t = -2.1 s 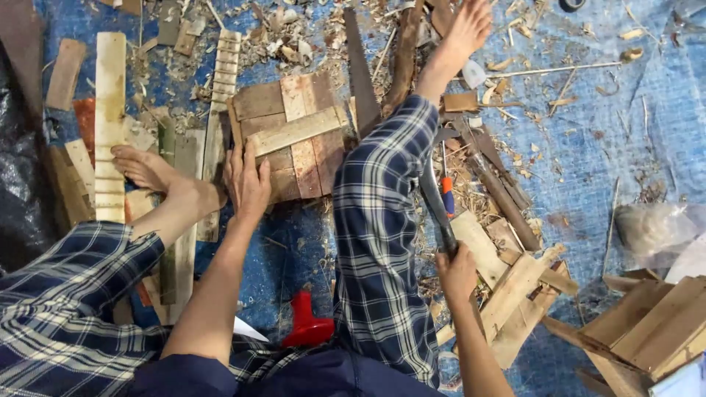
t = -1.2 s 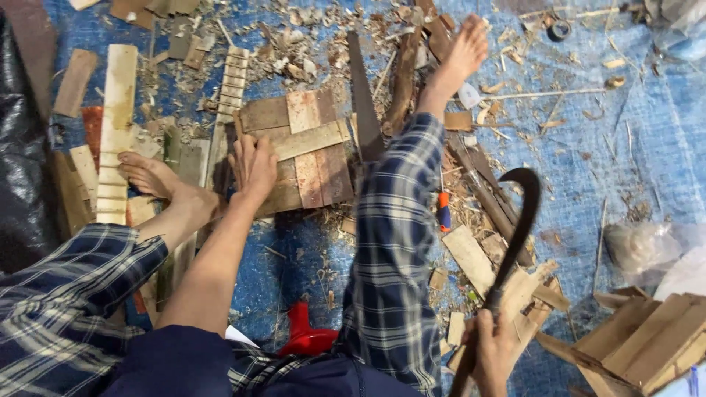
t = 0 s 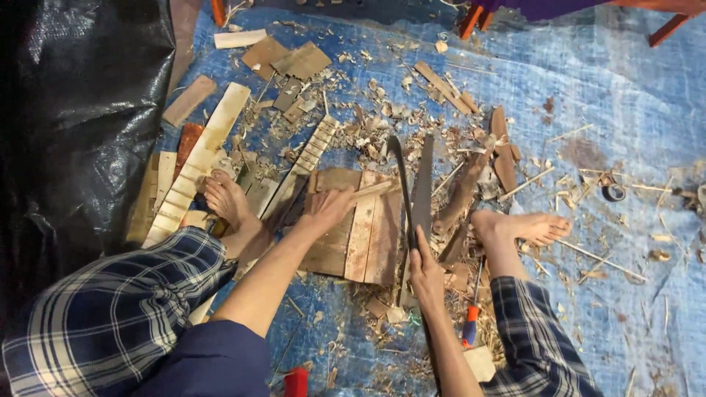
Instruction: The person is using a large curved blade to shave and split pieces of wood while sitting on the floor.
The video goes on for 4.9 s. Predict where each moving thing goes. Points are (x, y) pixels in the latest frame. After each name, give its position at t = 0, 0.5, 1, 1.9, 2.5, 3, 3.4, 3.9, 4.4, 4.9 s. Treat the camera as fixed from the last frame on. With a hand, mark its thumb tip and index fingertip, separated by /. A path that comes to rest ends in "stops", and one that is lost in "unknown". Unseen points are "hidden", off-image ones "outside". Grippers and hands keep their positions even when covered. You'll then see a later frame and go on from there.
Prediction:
large curved blade with long wooden handle: (410, 221) (416, 206) (404, 217) (464, 250) (666, 203) (596, 299) (525, 246) (391, 273) (397, 276) (422, 238)
short pale wooden plank: (355, 196) (361, 193) (355, 195) (363, 193) (370, 193) (361, 185) (394, 189) (348, 220) (349, 225) (351, 245)
left hand: (344, 193)/(348, 196) (353, 201)/(350, 193) (355, 207)/(352, 190) (352, 206)/(350, 196) (338, 203)/(349, 197) (354, 195)/(353, 190) (381, 205)/(383, 176) (334, 231)/(348, 206) (328, 242)/(339, 218) (333, 250)/(343, 215)
right hand: (412, 251)/(415, 229) (420, 248)/(424, 224) (408, 248)/(409, 228) (463, 263)/(481, 251) (662, 254)/(673, 229) (587, 348)/(601, 335) (555, 334)/(581, 311) (455, 308)/(454, 293) (457, 307)/(456, 295) (476, 286)/(473, 272)

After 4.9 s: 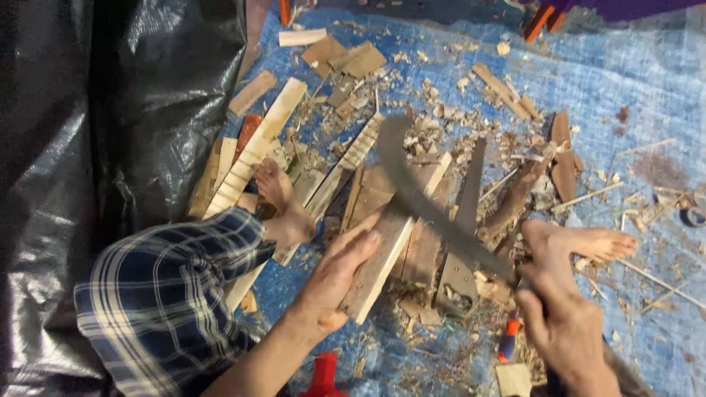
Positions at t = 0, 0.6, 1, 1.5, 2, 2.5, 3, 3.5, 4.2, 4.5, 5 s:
large curved blade with long wooden handle: (463, 244) (449, 259) (519, 218) (470, 241) (419, 282) (426, 250) (435, 245) (426, 245) (439, 241) (453, 218) (429, 242)
short pale wooden plank: (392, 237) (376, 245) (364, 242) (364, 245) (355, 223) (347, 231) (361, 235) (364, 228) (361, 227) (368, 230) (365, 232)
left hand: (374, 239)/(386, 210) (356, 243)/(379, 217) (354, 245)/(388, 231) (353, 247)/(384, 243) (327, 246)/(327, 270) (337, 237)/(354, 246) (344, 235)/(355, 245) (344, 238)/(357, 250) (347, 236)/(365, 237) (348, 243)/(378, 224) (349, 239)/(355, 253)
right hand: (518, 299)/(516, 284) (518, 290)/(515, 278) (560, 280)/(565, 266) (525, 302)/(524, 261) (487, 309)/(472, 272) (500, 284)/(487, 245) (499, 274)/(489, 235) (495, 273)/(484, 236) (498, 276)/(489, 238) (506, 267)/(499, 234) (492, 278)/(482, 239)

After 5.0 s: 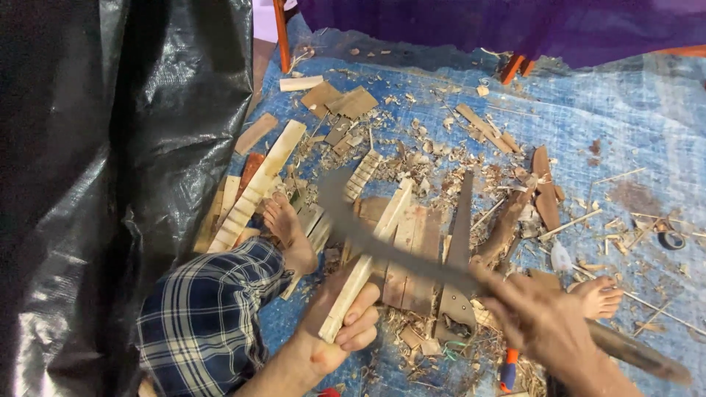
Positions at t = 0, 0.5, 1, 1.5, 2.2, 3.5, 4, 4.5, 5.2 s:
large curved blade with long wooden handle: (425, 268) (426, 270) (455, 230) (441, 250) (429, 265) (416, 283) (435, 246) (437, 249) (416, 280)
short pale wooden plank: (365, 261) (363, 262) (365, 266) (356, 268) (355, 276) (363, 283) stops
left hand: (351, 270)/(357, 283) (352, 271)/(364, 272) (347, 274)/(360, 277) (343, 271)/(382, 255) (342, 274)/(360, 280) (356, 277)/(381, 258) (354, 288)/(382, 259) (359, 286)/(386, 263) (350, 283)/(379, 279)
right hand: (485, 299)/(473, 262) (483, 300)/(475, 261) (490, 275)/(483, 243) (486, 288)/(486, 254) (468, 296)/(480, 288) (464, 301)/(481, 299) (472, 284)/(488, 286) (476, 284)/(490, 282) (462, 294)/(481, 291)

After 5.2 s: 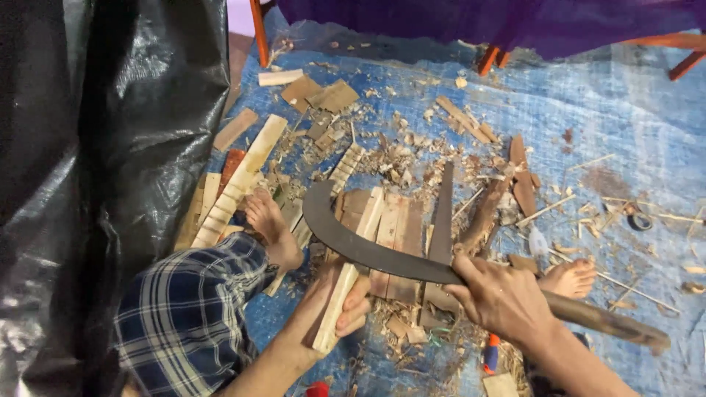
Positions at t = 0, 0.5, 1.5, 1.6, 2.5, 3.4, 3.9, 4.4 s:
large curved blade with long wooden handle: (404, 265) (412, 265) (408, 256) (405, 261) (424, 226) (463, 208) (443, 225) (409, 264)
short pale wooden plank: (350, 272) (358, 273) (351, 268) (352, 267) (354, 277) (329, 225) (336, 249) (345, 265)
left hand: (338, 269)/(366, 264) (349, 268)/(377, 268) (339, 259)/(368, 237) (341, 258)/(363, 253) (341, 260)/(349, 239) (320, 246)/(322, 233) (327, 247)/(334, 218) (338, 252)/(342, 235)
right hand: (448, 277)/(467, 273) (453, 276)/(469, 273) (448, 273)/(463, 264) (447, 279)/(465, 271) (458, 254)/(479, 248) (489, 242)/(503, 254) (476, 257)/(492, 262) (448, 278)/(464, 275)

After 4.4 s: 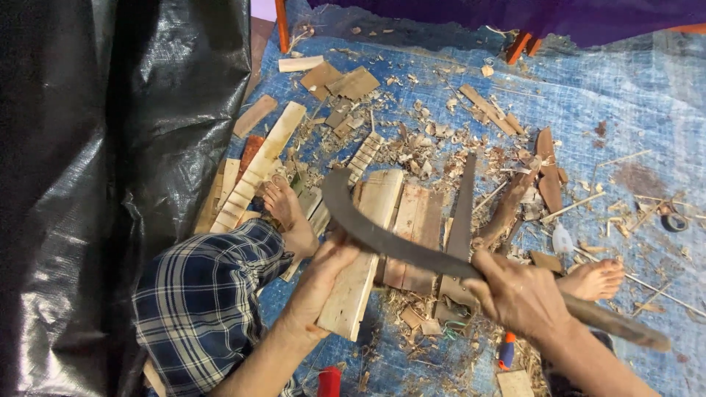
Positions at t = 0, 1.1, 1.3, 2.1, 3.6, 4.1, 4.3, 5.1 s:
large curved blade with long wooden handle: (425, 258) (477, 202) (441, 226) (404, 283) (416, 273) (427, 264) (404, 296) (481, 194)
short pale wooden plank: (361, 256) (365, 255) (362, 256) (361, 252) (363, 255) (365, 266) (374, 257) (379, 285)
left hand: (354, 242)/(359, 226) (358, 246)/(384, 226) (359, 250)/(385, 232) (353, 252)/(368, 255) (350, 259)/(367, 263) (361, 262)/(375, 264) (361, 273)/(368, 283) (369, 270)/(396, 239)
right hand: (465, 275)/(481, 272) (513, 238)/(524, 252) (476, 257)/(492, 259) (453, 289)/(473, 283) (460, 286)/(481, 281) (467, 276)/(487, 270) (456, 291)/(480, 282) (502, 231)/(507, 233)

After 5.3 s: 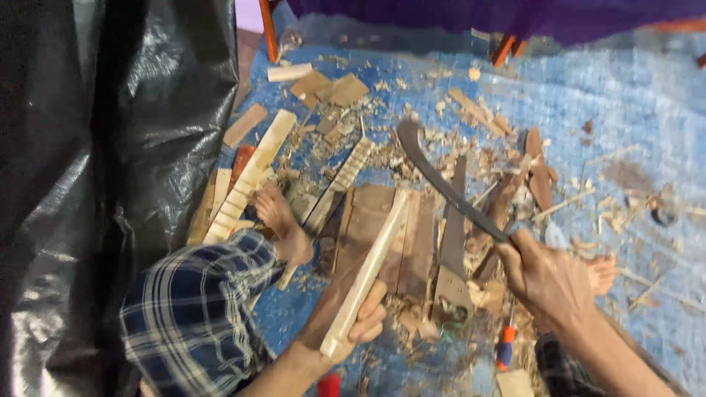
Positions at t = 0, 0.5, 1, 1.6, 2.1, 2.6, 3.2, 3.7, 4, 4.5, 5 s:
large curved blade with long wooden handle: (469, 211) (438, 254) (460, 222) (433, 237) (406, 287) (444, 239) (448, 228) (425, 270) (415, 271) (415, 278) (419, 257)
short pale wooden plank: (368, 271) (366, 279) (364, 274) (370, 282) (367, 264) (373, 282) (378, 281) (367, 269) (369, 269) (371, 277) (384, 266)
left hand: (365, 274)/(391, 250) (359, 275)/(385, 256) (353, 277)/(384, 241) (356, 265)/(377, 236) (351, 261)/(370, 247) (356, 264)/(370, 237) (359, 265)/(373, 240) (354, 259)/(371, 241) (357, 263)/(378, 258) (365, 263)/(392, 252) (372, 256)/(394, 241)
right hand: (504, 251)/(521, 267) (474, 277)/(492, 277) (500, 245)/(512, 259) (468, 268)/(483, 270) (455, 287)/(475, 278) (478, 262)/(495, 262) (481, 256)/(496, 253) (468, 285)/(487, 281) (459, 296)/(470, 292) (453, 298)/(444, 281) (462, 287)/(459, 272)

